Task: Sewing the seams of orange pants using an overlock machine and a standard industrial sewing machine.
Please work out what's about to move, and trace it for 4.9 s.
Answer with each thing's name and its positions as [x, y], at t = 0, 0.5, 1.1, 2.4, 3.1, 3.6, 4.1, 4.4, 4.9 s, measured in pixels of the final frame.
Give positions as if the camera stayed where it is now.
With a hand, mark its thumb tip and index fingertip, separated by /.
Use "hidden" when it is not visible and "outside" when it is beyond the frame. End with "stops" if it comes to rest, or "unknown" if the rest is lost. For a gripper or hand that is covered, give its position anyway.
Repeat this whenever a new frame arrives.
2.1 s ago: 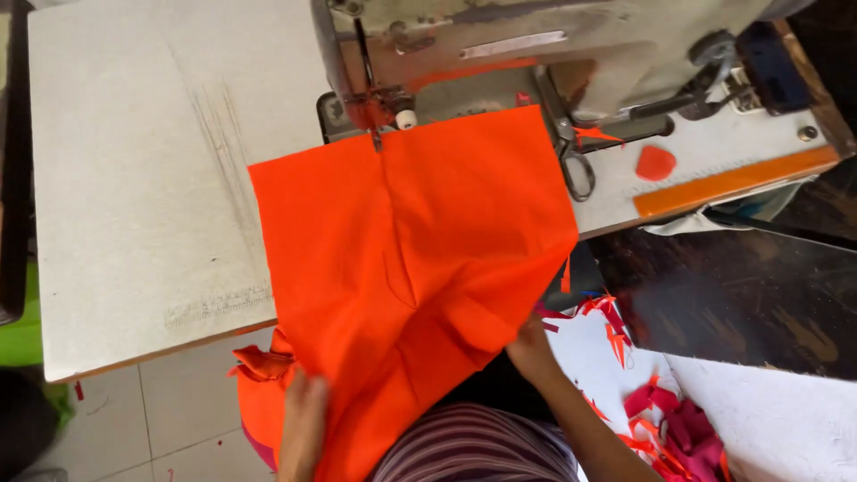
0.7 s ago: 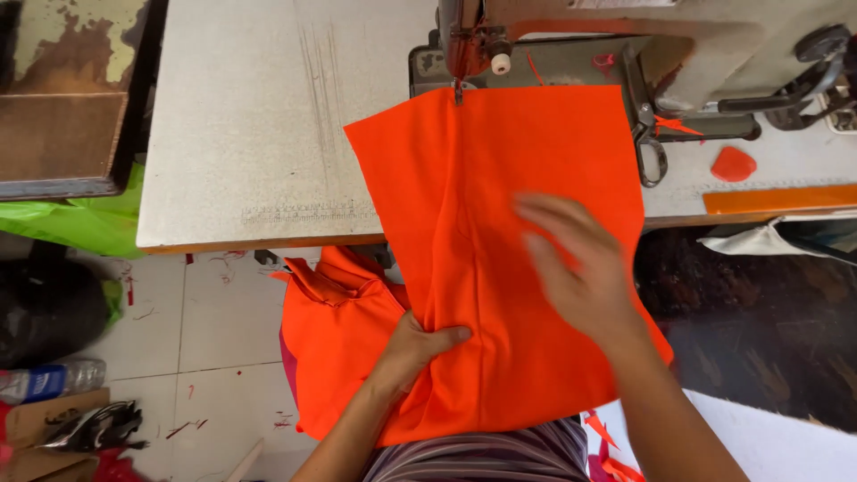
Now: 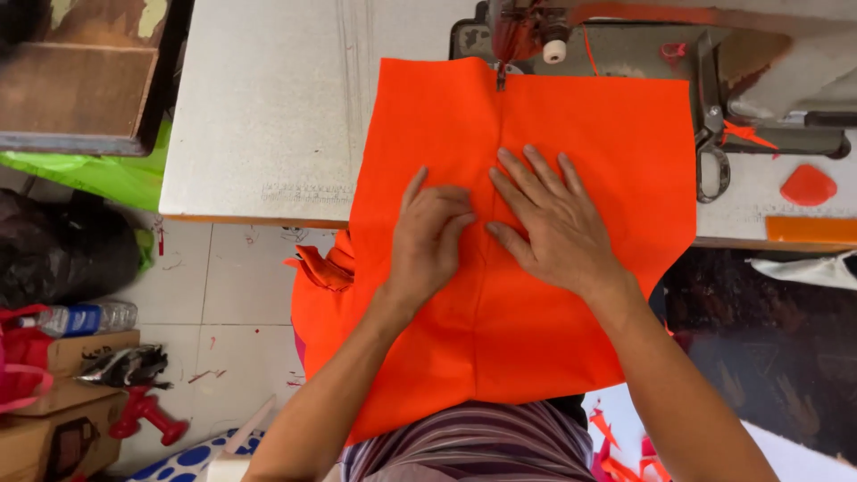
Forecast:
orange pants: [493, 248] [490, 244] [493, 234] [495, 203] [496, 183] [500, 174] [502, 163] [501, 155] [499, 163]
left hand: [467, 210]/[465, 216] [315, 258]/[316, 251] [505, 202]/[494, 140] [501, 194]/[491, 129] [496, 203]/[483, 120] [497, 180]/[482, 98] [498, 155]/[484, 72] [497, 137]/[484, 58] [497, 127]/[479, 46]
right hand: [489, 226]/[490, 175] [489, 228]/[493, 173] [511, 221]/[505, 178] [515, 206]/[497, 178] [516, 203]/[498, 178] [518, 182]/[504, 149] [520, 156]/[512, 115] [520, 140]/[512, 99] [529, 132]/[529, 83]

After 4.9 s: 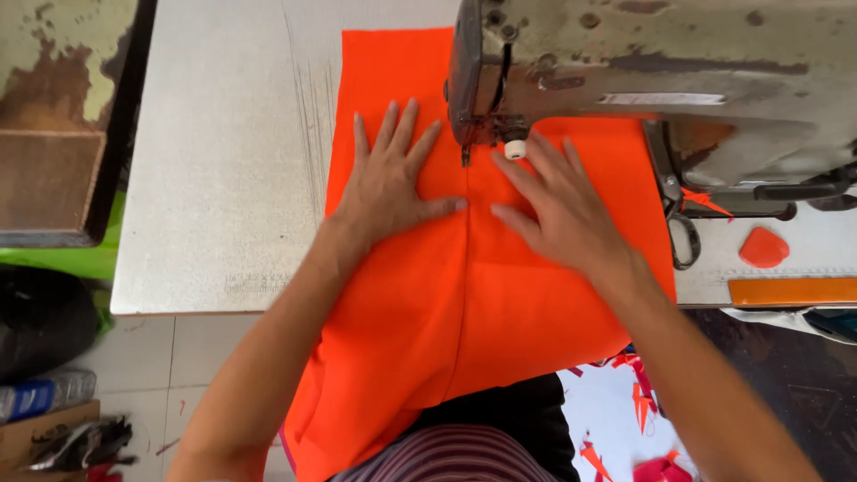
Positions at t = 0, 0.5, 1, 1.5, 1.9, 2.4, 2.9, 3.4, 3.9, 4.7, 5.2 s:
orange pants: [471, 241] [458, 241] [486, 280] [470, 264] [470, 246] [468, 243] [470, 240] [469, 238] [469, 240] [468, 244] [468, 233]
left hand: [466, 204]/[442, 123] [478, 284]/[462, 210] [480, 285]/[466, 210] [471, 293]/[456, 223] [473, 289]/[452, 208] [470, 270]/[450, 190] [469, 254]/[449, 173] [469, 234]/[448, 156] [470, 213]/[448, 137] [462, 275]/[434, 196] [459, 249]/[434, 173]
right hand: [499, 213]/[494, 165] [512, 342]/[526, 304] [631, 409]/[645, 382] [481, 303]/[468, 261] [479, 292]/[469, 250] [481, 277]/[473, 222] [481, 260]/[473, 201] [480, 240]/[473, 184] [480, 216]/[474, 162] [487, 268]/[517, 196] [487, 245]/[516, 173]

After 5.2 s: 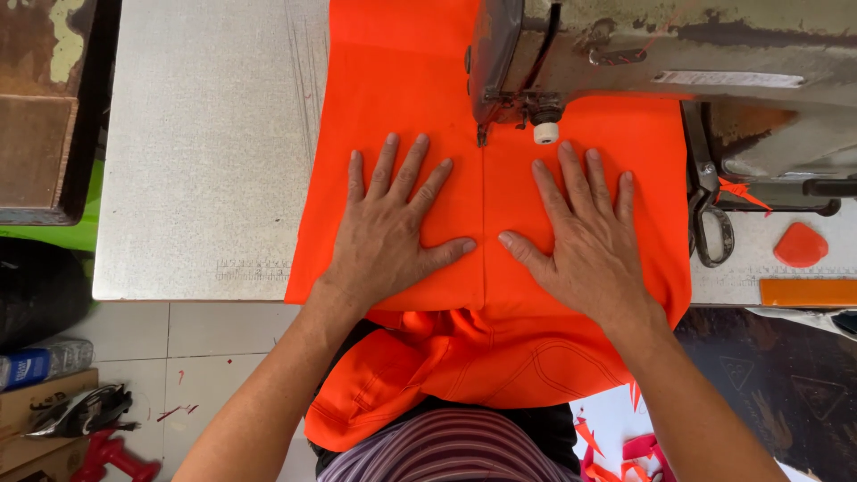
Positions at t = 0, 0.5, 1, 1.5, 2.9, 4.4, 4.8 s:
left hand: [475, 246]/[450, 160] [475, 214]/[450, 130] [474, 185]/[449, 100] [489, 260]/[466, 191] [471, 235]/[451, 151] [476, 270]/[450, 190] [472, 255]/[445, 169]
right hand: [505, 241]/[540, 162] [505, 206]/[540, 135] [504, 174]/[545, 142] [498, 257]/[542, 198] [503, 228]/[541, 148] [502, 258]/[544, 185] [503, 242]/[541, 164]

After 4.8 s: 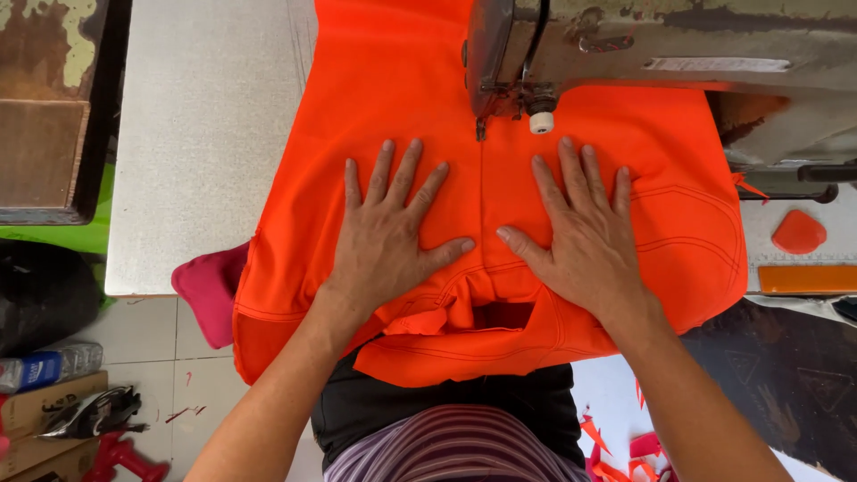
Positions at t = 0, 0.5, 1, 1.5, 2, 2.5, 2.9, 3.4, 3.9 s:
orange pants: [485, 208] [486, 208] [487, 210] [467, 231] [481, 233] [487, 214] [486, 207] [483, 202] [485, 197]
left hand: [472, 245]/[445, 162] [474, 217]/[447, 135] [470, 192]/[443, 113] [351, 357]/[340, 333] [289, 148]/[277, 146] [480, 218]/[479, 218] [478, 203]/[475, 204] [473, 189]/[469, 190] [475, 172]/[469, 171]
right hand: [503, 233]/[538, 157] [507, 206]/[537, 132] [506, 184]/[539, 140] [487, 274]/[490, 209] [483, 282]/[484, 214] [492, 275]/[487, 214] [491, 262]/[486, 200] [490, 251]/[489, 185] [492, 234]/[490, 168]

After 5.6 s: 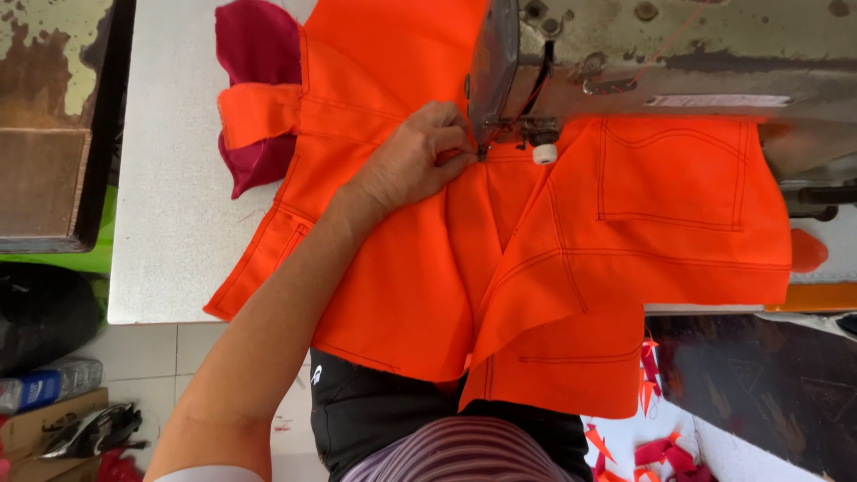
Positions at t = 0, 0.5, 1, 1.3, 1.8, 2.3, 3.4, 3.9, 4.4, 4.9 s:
orange pants: [489, 201] [487, 185] [495, 205] [471, 224] [473, 206] [485, 233] [492, 221] [493, 215] [484, 220] [487, 243]
left hand: [473, 152]/[469, 151] [474, 149]/[469, 147] [447, 231]/[430, 182] [404, 261]/[375, 198] [458, 288]/[437, 218] [459, 269]/[441, 212] [497, 254]/[493, 192] [494, 252]/[483, 190] [423, 345]/[405, 309] [445, 421]/[412, 409]

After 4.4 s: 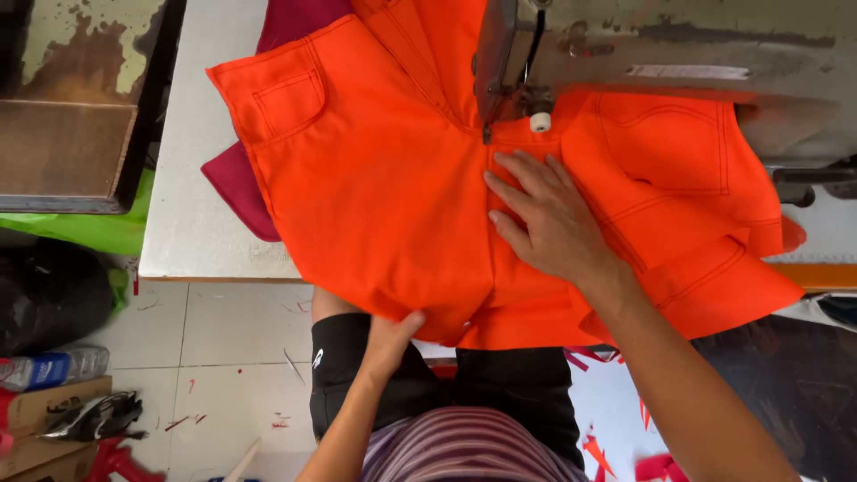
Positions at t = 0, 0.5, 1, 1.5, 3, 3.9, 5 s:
orange pants: [482, 187] [482, 197] [487, 180] [486, 170] [489, 174] [488, 158] [439, 143]
left hand: [421, 308]/[406, 280] [437, 357]/[407, 349] [488, 236]/[466, 166] [483, 227]/[457, 152] [487, 251]/[455, 175] [485, 196]/[454, 126] [449, 353]/[463, 298]
right hand: [493, 209]/[486, 172] [495, 216]/[487, 176] [500, 227]/[485, 190] [501, 214]/[489, 179] [502, 250]/[497, 202] [506, 198]/[501, 153] [471, 258]/[469, 213]

